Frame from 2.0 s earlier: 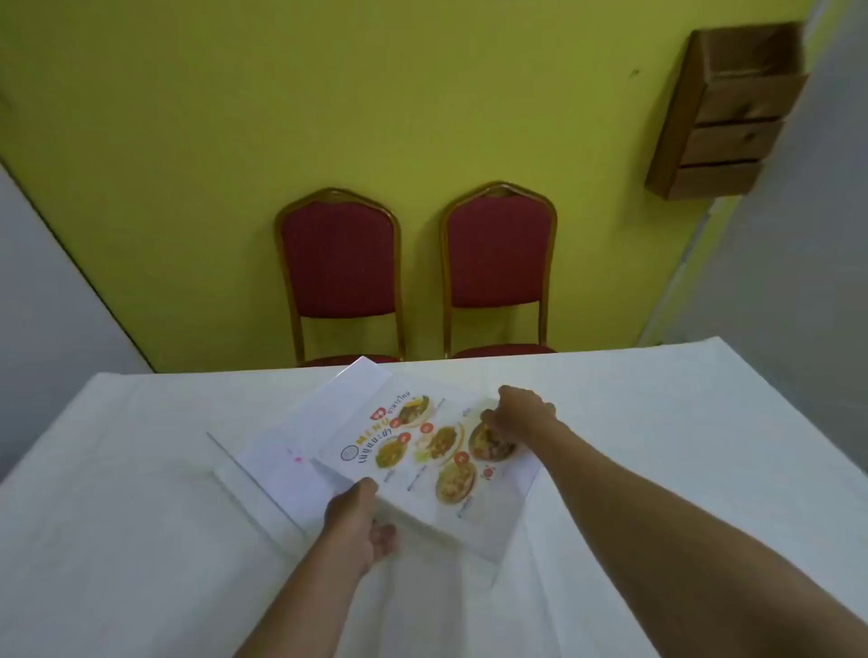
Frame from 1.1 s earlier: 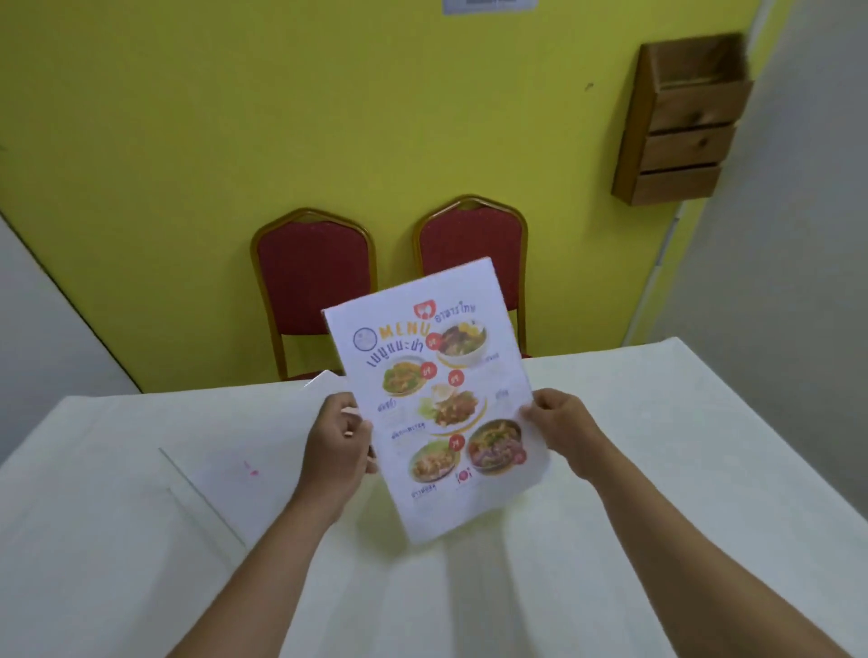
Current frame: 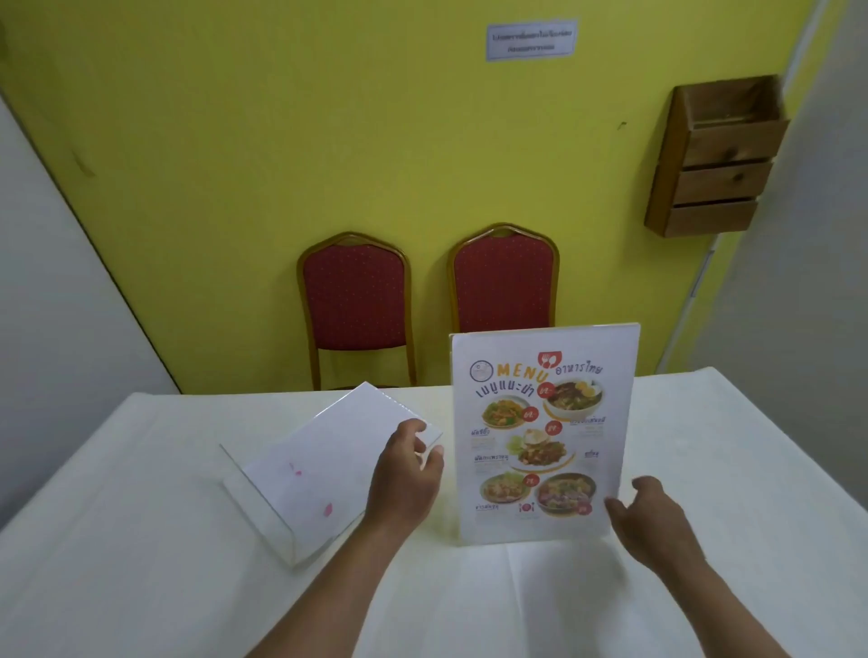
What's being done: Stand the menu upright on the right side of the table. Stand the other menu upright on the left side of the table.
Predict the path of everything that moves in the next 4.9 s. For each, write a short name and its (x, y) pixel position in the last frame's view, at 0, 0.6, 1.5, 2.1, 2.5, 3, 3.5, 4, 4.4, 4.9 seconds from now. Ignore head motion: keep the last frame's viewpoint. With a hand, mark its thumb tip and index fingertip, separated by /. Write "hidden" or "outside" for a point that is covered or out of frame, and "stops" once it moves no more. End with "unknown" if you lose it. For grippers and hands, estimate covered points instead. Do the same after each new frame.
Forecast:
Chinese food menu in acrylic stand: (330, 468) (315, 457) (311, 460) (289, 434) (219, 438) (185, 436) (270, 471) (311, 459) (309, 464) (316, 458)
left hand: (438, 444)/(425, 424) (307, 481)/(293, 468) (257, 512)/(254, 475) (304, 613)/(283, 561) (222, 592)/(227, 574) (106, 565)/(134, 559) (192, 540)/(215, 510) (257, 504)/(262, 486) (262, 505)/(267, 480) (273, 505)/(274, 465)
right hand: (609, 499)/(631, 489) (347, 488)/(366, 459) (395, 405)/(418, 406) (361, 373)/(370, 384) (245, 353)/(257, 378) (273, 438)/(324, 407) (372, 495)/(363, 482) (409, 488)/(398, 475) (403, 494)/(390, 469) (395, 501)/(387, 467)

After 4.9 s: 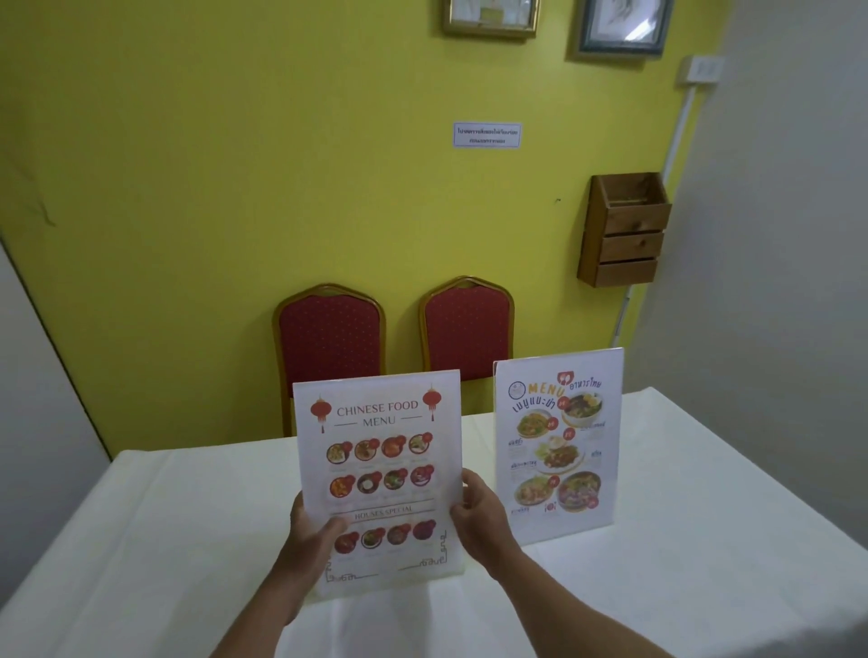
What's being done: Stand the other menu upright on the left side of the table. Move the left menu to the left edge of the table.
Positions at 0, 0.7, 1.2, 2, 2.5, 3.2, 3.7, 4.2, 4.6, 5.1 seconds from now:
Chinese food menu in acrylic stand: (381, 479) (383, 481) (385, 482) (385, 482) (388, 480) (249, 426) (185, 405) (192, 411) stops
left hand: (355, 523)/(341, 491) (355, 528)/(338, 501) (279, 601)/(277, 616) (285, 531)/(273, 500) (314, 511)/(332, 510) (150, 457)/(162, 459) (97, 422)/(107, 417) (103, 426)/(112, 421) (99, 427)/(109, 420) (114, 446)/(116, 458)
right hand: (455, 509)/(442, 481) (448, 522)/(440, 474) (482, 576)/(484, 578) (455, 520)/(473, 488) (445, 499)/(444, 495) (300, 445)/(299, 429) (225, 416)/(223, 407) (227, 420)/(226, 410) (226, 423)/(226, 412) (259, 428)/(266, 421)

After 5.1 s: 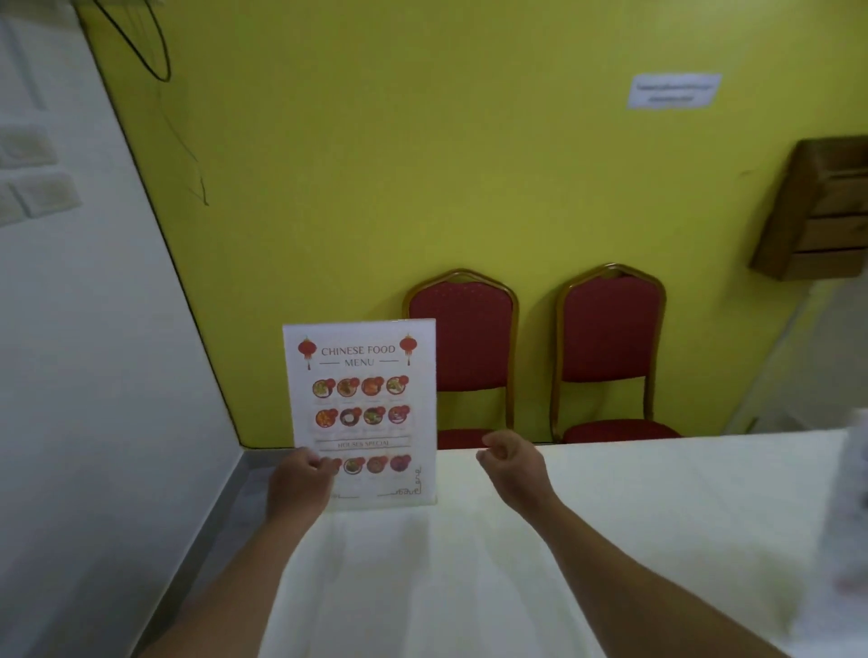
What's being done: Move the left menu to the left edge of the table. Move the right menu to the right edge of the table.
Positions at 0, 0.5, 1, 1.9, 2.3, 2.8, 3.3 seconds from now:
Thai food menu in acrylic stand: (841, 543) (841, 543) (841, 543) outside outside outside outside
left hand: (326, 462)/(327, 475) (582, 559)/(589, 578) outside/(823, 580) (841, 539)/(837, 520) outside outside outside/(865, 391)
right hand: (480, 455)/(481, 444) (833, 638)/(836, 648) outside outside outside outside outside

